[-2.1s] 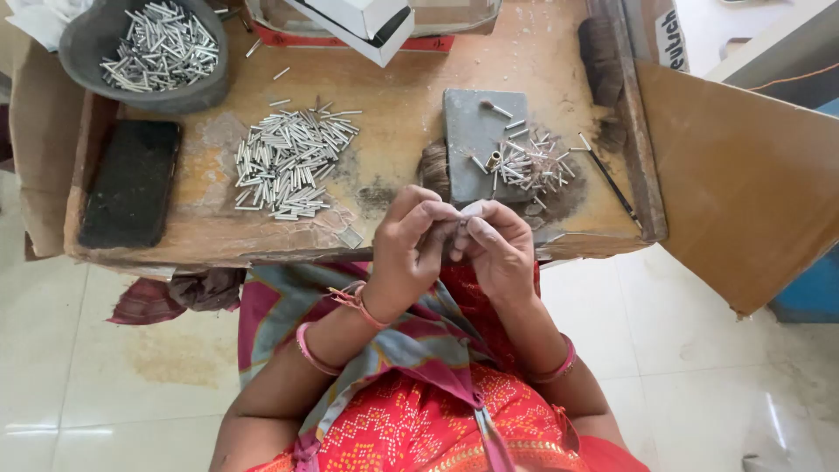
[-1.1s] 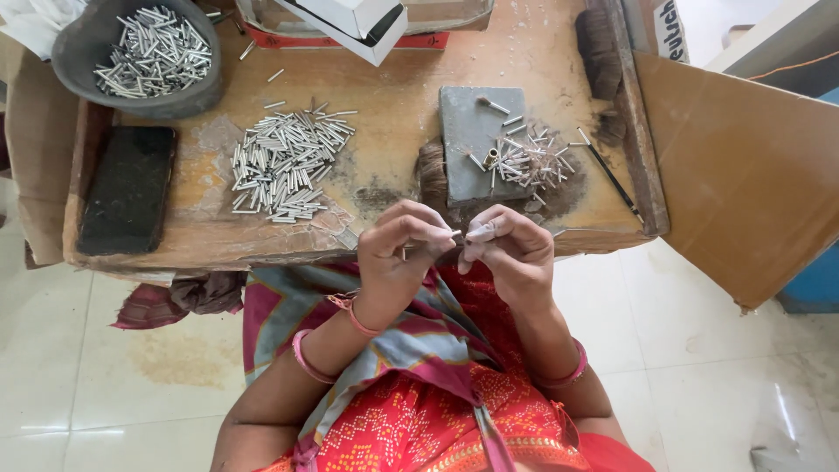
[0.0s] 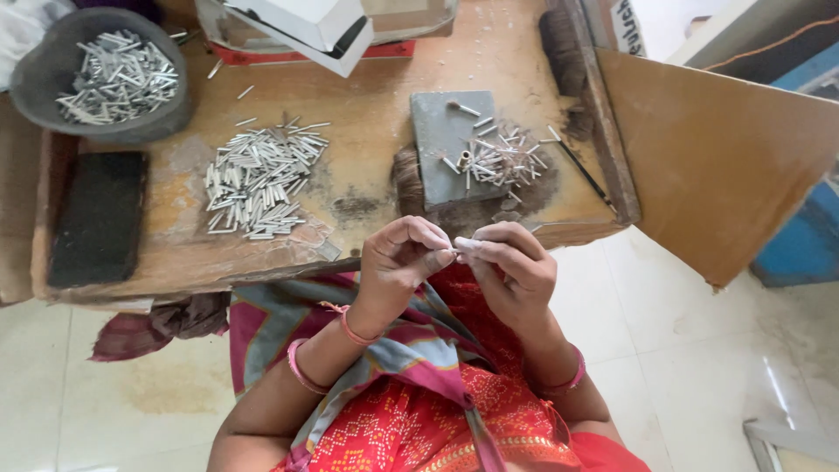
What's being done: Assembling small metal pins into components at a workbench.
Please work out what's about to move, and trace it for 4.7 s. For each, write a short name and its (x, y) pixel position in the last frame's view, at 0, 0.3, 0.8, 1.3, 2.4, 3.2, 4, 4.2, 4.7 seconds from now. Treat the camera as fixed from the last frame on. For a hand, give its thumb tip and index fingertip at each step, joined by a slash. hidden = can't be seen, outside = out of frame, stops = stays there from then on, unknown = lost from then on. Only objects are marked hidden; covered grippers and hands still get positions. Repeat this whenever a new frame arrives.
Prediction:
small silver metal tube: (454, 249) hidden hidden hidden (438, 273) (434, 310) hidden hidden hidden
left hand: (450, 256)/(441, 250) (497, 270)/(495, 267) unknown
right hand: (467, 251)/(467, 240) (527, 277)/(533, 263) (537, 313)/(533, 302) (506, 319)/(500, 303) (443, 283)/(457, 266) (438, 296)/(441, 290) (451, 299)/(451, 282) (445, 301)/(446, 287) (422, 271)/(424, 267)

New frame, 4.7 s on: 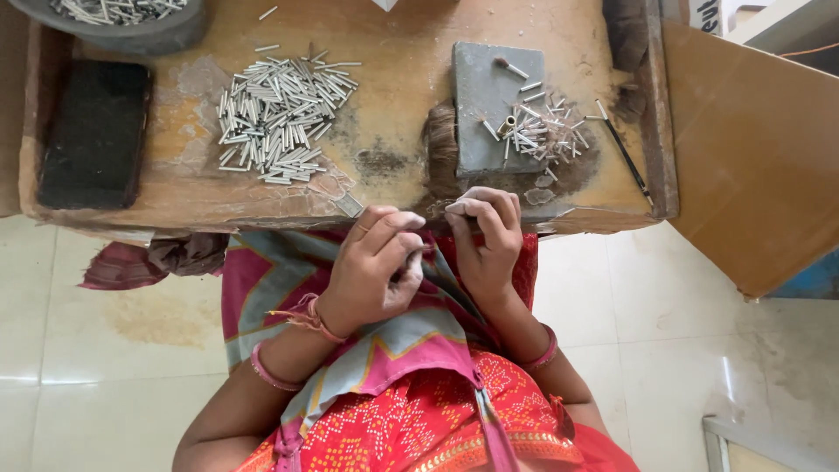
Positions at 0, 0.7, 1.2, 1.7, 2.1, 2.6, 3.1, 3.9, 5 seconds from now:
small silver metal tube: hidden (432, 201) (451, 221) (456, 233) (460, 232) hidden hidden hidden hidden
left hand: (414, 256)/(419, 242) (420, 214)/(429, 182) (443, 226)/(435, 221) (451, 233)/(440, 229) (455, 235)/(443, 234) (454, 245)/(445, 243) (438, 123)/(435, 102) (414, 114)/(413, 112) (441, 191)/(439, 188)
right hand: (457, 214)/(462, 209) (445, 210)/(452, 181) (466, 223)/(472, 221) (465, 236)/(472, 230) (469, 232)/(477, 228) (475, 247)/(476, 239) (537, 133)/(543, 123) (432, 148)/(426, 131) (455, 213)/(455, 205)

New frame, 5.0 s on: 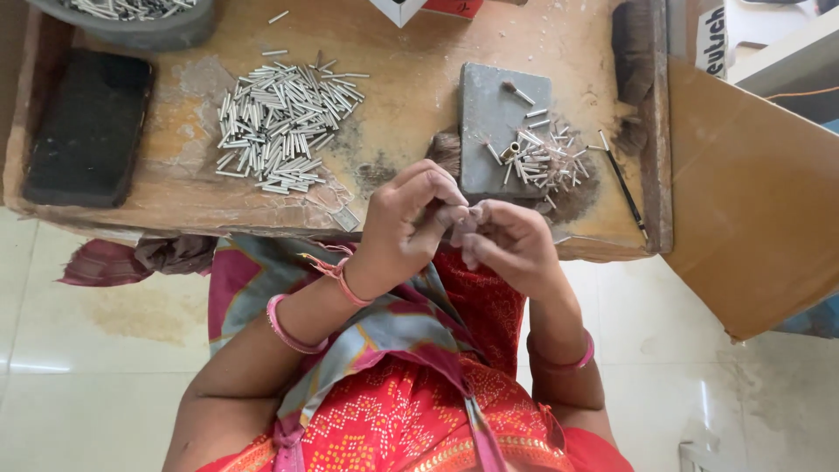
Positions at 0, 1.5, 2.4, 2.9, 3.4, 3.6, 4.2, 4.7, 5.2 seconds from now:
small silver metal tube: hidden hidden hidden (486, 248) (481, 245) (481, 244) (487, 261) (500, 266) (505, 263)
left hand: (457, 213)/(457, 211) (421, 177)/(423, 172) (472, 253)/(490, 238) (479, 250)/(471, 244) (476, 253)/(468, 246) (476, 254)/(467, 248) (477, 259)/(470, 260) (492, 268)/(480, 263) (502, 265)/(488, 263)
right hand: (468, 234)/(468, 226) (474, 222)/(477, 218) (492, 254)/(488, 238) (508, 252)/(508, 246) (500, 256)/(501, 249) (493, 256)/(498, 249) (496, 265)/(505, 257) (507, 266)/(517, 266) (515, 263)/(522, 261)

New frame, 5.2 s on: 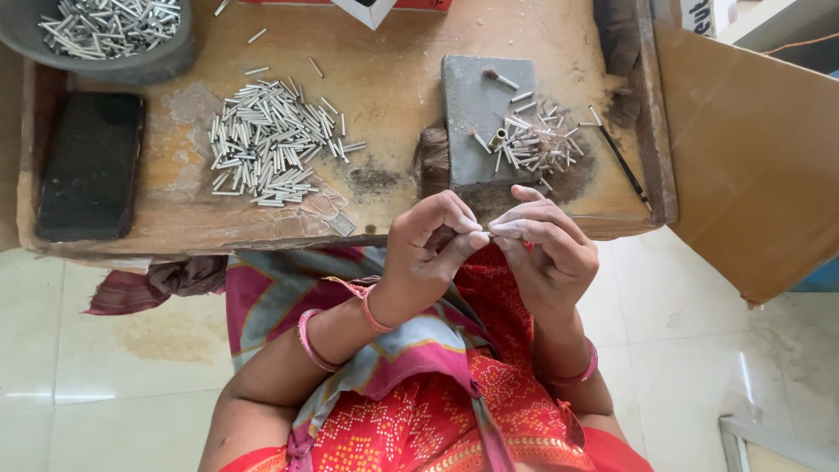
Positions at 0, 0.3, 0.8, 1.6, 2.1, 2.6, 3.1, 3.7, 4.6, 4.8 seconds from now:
small tuft of brown bristles: hidden hidden hidden hidden hidden (476, 195) (479, 202) (401, 161) (431, 209) (429, 214)
left hand: (485, 236)/(470, 236) (477, 209)/(463, 211) (474, 190)/(434, 117) (416, 152)/(421, 138) (428, 163)/(430, 147) (458, 195)/(460, 189) (458, 202)/(455, 196) (389, 160)/(381, 161) (421, 211)/(419, 203) (418, 213)/(415, 207)
right hand: (497, 232)/(502, 229) (482, 212)/(488, 206) (521, 144)/(531, 135) (439, 153)/(435, 146) (464, 159)/(465, 148) (482, 239)/(480, 232) (483, 231)/(491, 224) (437, 274)/(440, 273) (439, 211)/(442, 203) (437, 212)/(439, 203)

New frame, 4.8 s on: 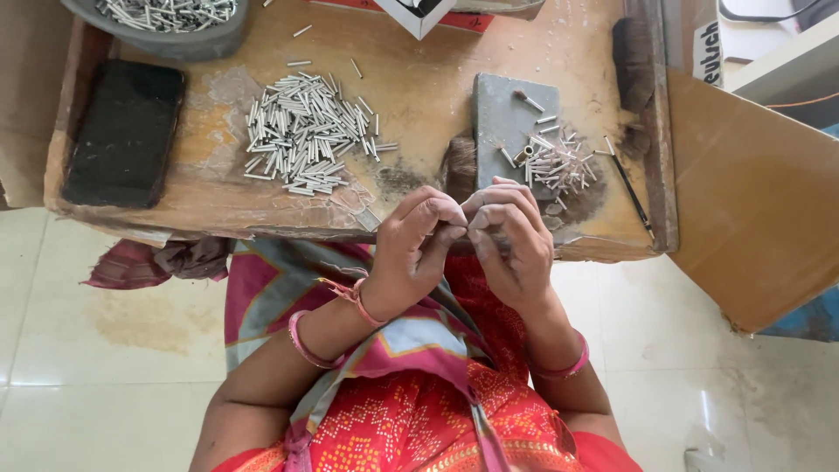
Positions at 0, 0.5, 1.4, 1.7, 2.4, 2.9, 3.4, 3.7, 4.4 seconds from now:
small tuft of brown bristles: (468, 227) (452, 212) hidden hidden hidden hidden hidden hidden hidden
left hand: (456, 225)/(457, 219) (437, 209)/(433, 209) (377, 151)/(382, 137) (436, 207)/(454, 193) (472, 246)/(485, 222) (478, 242)/(472, 237) (480, 245)/(473, 240) (478, 247)/(469, 241) (481, 247)/(473, 251)
right hand: (474, 226)/(479, 218) (463, 213)/(470, 191) (468, 229)/(474, 224) (473, 217)/(477, 214) (492, 239)/(483, 226) (510, 244)/(509, 238) (503, 246)/(503, 240) (497, 246)/(505, 242) (499, 254)/(506, 246)

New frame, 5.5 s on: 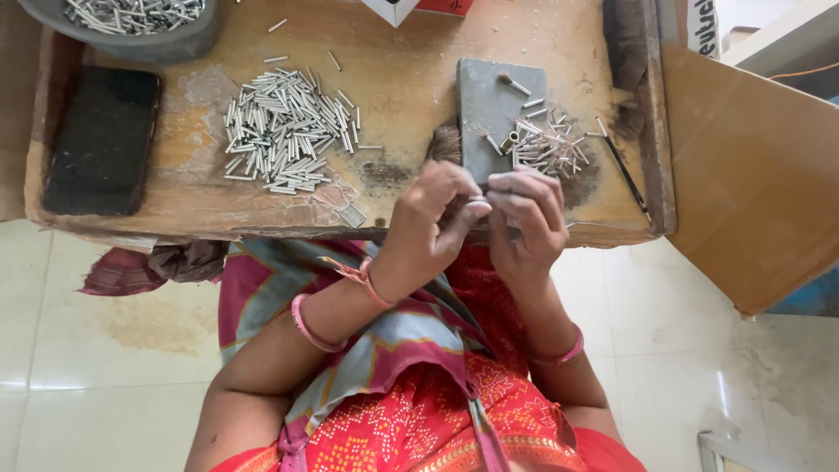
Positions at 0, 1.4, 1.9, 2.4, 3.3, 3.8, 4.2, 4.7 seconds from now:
small silver metal tube: hidden hidden hidden hidden hidden hidden (457, 237) (469, 254)
left hand: (482, 202)/(469, 195) (437, 159)/(437, 150) (462, 209)/(474, 201) (463, 219)/(460, 218) (445, 208)/(459, 198) (454, 250)/(465, 231) (452, 256)/(463, 249) (463, 261)/(453, 253)
right hand: (489, 195)/(497, 191) (455, 156)/(457, 145) (483, 209)/(478, 205) (464, 232)/(480, 212) (475, 212)/(470, 208) (479, 241)/(471, 236) (481, 261)/(485, 254) (490, 259)/(488, 254)

